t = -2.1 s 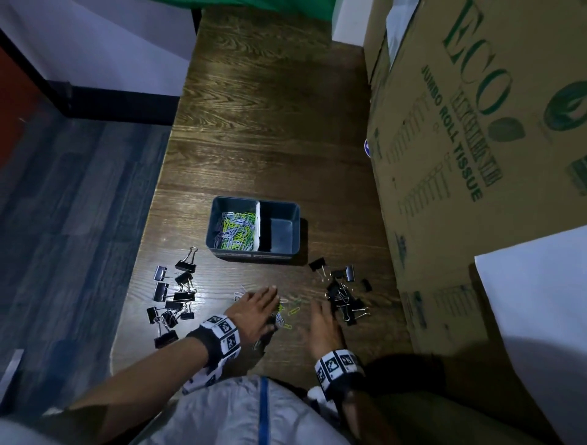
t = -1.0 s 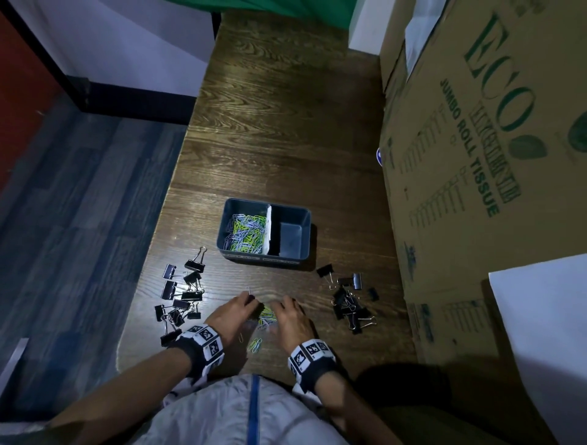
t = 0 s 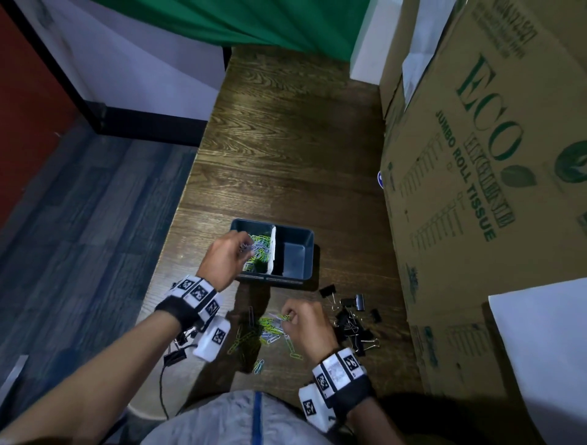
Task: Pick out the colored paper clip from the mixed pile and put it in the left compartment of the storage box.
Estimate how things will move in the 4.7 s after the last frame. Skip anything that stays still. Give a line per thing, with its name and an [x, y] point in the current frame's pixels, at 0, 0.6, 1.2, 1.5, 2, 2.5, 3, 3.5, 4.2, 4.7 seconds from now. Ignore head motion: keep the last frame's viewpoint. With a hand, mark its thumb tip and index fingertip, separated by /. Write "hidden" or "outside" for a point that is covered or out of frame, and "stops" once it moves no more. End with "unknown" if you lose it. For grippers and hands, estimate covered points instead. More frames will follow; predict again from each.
left hand: [253, 255]/[251, 248] [225, 325]/[231, 314] [239, 365]/[236, 349] [255, 350]/[245, 330] [257, 352]/[263, 319] [241, 332]/[248, 326] [254, 252]/[252, 241] [230, 335]/[234, 322] [249, 340]/[249, 333] [252, 357]/[256, 325]
right hand: [282, 323]/[280, 317] [257, 268]/[258, 257] [295, 343]/[279, 329] [282, 346]/[279, 323] [272, 358]/[271, 323] [281, 339]/[275, 331] [281, 318]/[276, 319] [263, 263]/[263, 251] [278, 345]/[277, 337] [270, 357]/[271, 321]

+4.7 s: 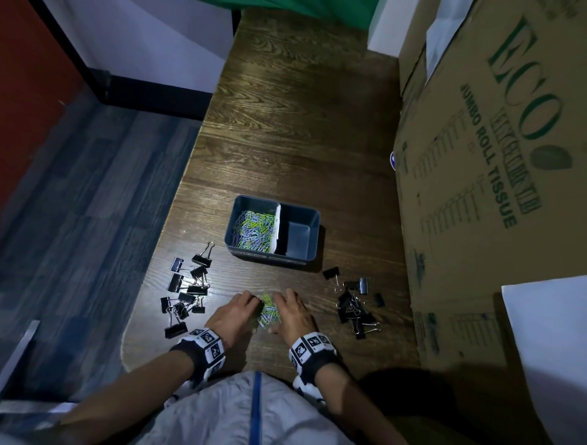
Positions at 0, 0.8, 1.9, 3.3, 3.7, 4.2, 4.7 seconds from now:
bunch of colored paper clips: [268, 311] [268, 309] [260, 312] [266, 313] [265, 314] [275, 313] [267, 226]
left hand: [252, 334]/[257, 303] [243, 302]/[244, 302] [231, 311]/[235, 297] [249, 334]/[254, 321] [249, 312]/[254, 309] [258, 235]/[258, 224] [230, 316]/[239, 305]
right hand: [270, 335]/[273, 300] [286, 319]/[279, 322] [275, 260]/[273, 252] [276, 317]/[266, 306] [277, 312]/[279, 307] [277, 319]/[279, 317] [264, 230]/[267, 220]

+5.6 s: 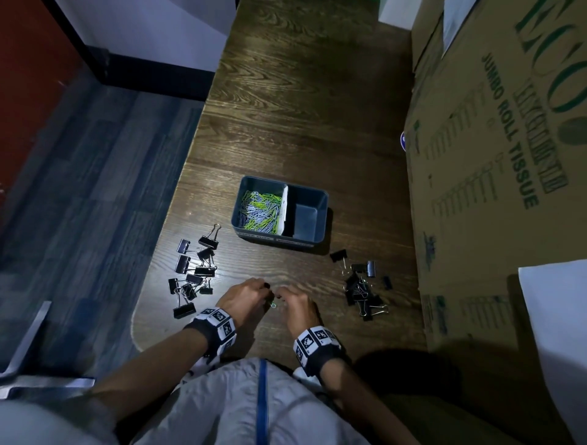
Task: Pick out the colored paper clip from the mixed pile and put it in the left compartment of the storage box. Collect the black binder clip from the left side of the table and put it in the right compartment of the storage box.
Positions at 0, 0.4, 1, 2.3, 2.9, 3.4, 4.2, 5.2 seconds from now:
large black binder clip: [208, 242] [208, 242] [208, 242] [208, 242] [208, 242] [208, 242] [254, 274] [274, 265]
bunch of black binder clips: [193, 279] [193, 279] [193, 279] [193, 279] [197, 276] [200, 274] [230, 288] [256, 295]
left hand: [265, 296]/[271, 288] [257, 294]/[253, 292] [271, 313]/[271, 310] [238, 289]/[242, 285] [264, 211]/[263, 208] [212, 263]/[195, 233] [229, 287]/[225, 257] [249, 300]/[243, 262]
right hand: [285, 309]/[273, 296] [291, 306]/[289, 312] [289, 308]/[286, 311] [276, 226]/[278, 220] [273, 311]/[269, 301] [275, 306]/[271, 297] [300, 226]/[298, 223] [302, 286]/[312, 266]

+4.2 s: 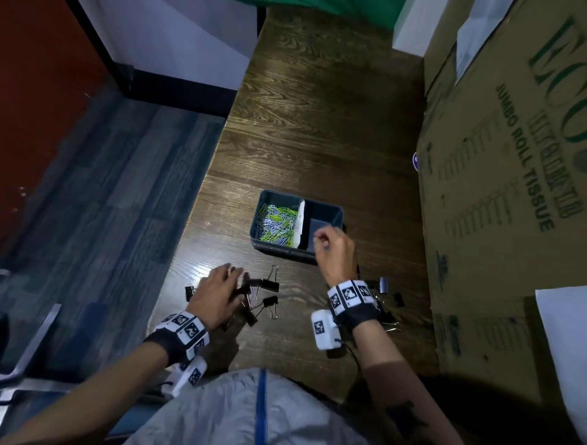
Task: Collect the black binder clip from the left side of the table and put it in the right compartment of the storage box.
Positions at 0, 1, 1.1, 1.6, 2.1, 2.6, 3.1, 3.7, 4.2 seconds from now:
large black binder clip: [269, 285] [289, 277] [289, 277] [289, 277] [283, 273] hidden hidden hidden hidden
small black binder clip: [398, 300] [398, 300] [398, 300] [357, 295] hidden hidden hidden hidden hidden
bunch of black binder clips: [246, 298] [270, 307] [266, 308] [267, 308] [289, 301] [301, 308] [288, 311] [293, 304] [293, 302]
left hand: [244, 297]/[241, 267] [263, 311]/[259, 273] [248, 296]/[230, 265] [254, 337]/[253, 289] [276, 320]/[276, 290] [286, 327]/[296, 282] [251, 367]/[261, 292] [273, 337]/[291, 285] [278, 345]/[294, 289]
right hand: [316, 240]/[315, 237] [316, 300]/[325, 279] [343, 296]/[362, 278] [322, 313]/[346, 291] [297, 316]/[309, 284] [309, 351]/[318, 295] [310, 348]/[312, 280] [303, 330]/[309, 282] [295, 332]/[302, 283]

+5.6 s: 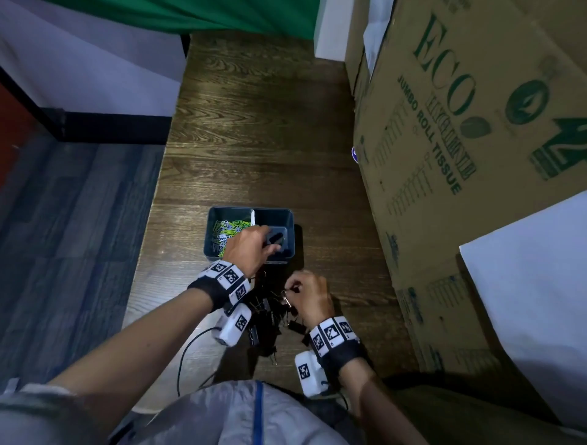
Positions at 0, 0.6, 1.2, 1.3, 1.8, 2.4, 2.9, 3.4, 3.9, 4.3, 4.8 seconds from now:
bunch of black binder clips: [268, 317] [268, 307] [269, 308] [269, 307] [270, 306] [272, 303] [273, 308] [264, 315] [263, 305] [269, 308] [270, 316]
left hand: [279, 245]/[270, 236] [260, 308]/[248, 269] [260, 324]/[264, 294] [259, 322]/[263, 297] [253, 293]/[261, 288] [265, 273]/[266, 272] [266, 315]/[267, 276] [247, 336]/[230, 283] [252, 318]/[260, 288] [259, 287]/[265, 287] [261, 258]/[265, 257]
right hand: [290, 290]/[286, 287] [291, 286]/[300, 276] [285, 317]/[281, 287] [291, 315]/[284, 289] [293, 305]/[293, 295] [286, 247]/[284, 242] [286, 294]/[285, 277] [287, 332]/[296, 281] [270, 321]/[272, 290] [282, 307]/[279, 299] [280, 244]/[283, 235]

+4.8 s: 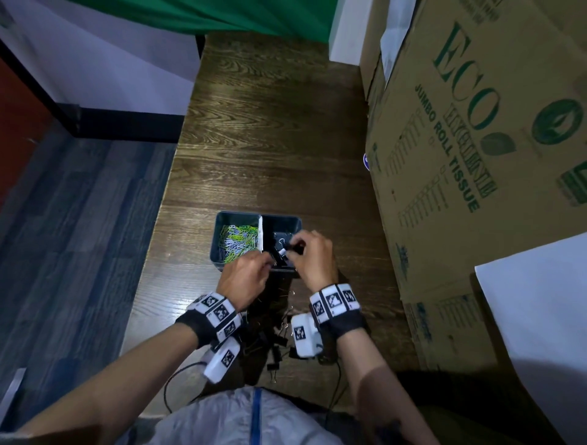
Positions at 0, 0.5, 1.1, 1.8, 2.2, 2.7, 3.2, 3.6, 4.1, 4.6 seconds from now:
bunch of black binder clips: [273, 326] [273, 326] [274, 321] [272, 316] [275, 323] [266, 318] [263, 321] [273, 263] [280, 249] [280, 249]
left hand: [267, 266]/[271, 266] [257, 356]/[250, 293] [258, 335]/[260, 300] [259, 293]/[262, 290] [272, 261]/[276, 256] [246, 343]/[262, 288] [240, 318]/[249, 296] [279, 276]/[279, 259] [252, 293]/[252, 283] [232, 357]/[260, 307]
right hand: [287, 253]/[290, 244] [310, 353]/[306, 297] [299, 338]/[285, 307] [297, 306]/[298, 305] [290, 242]/[295, 232] [289, 337]/[267, 304] [288, 342]/[285, 312] [284, 338]/[291, 313] [290, 260]/[289, 239] [306, 336]/[279, 305]

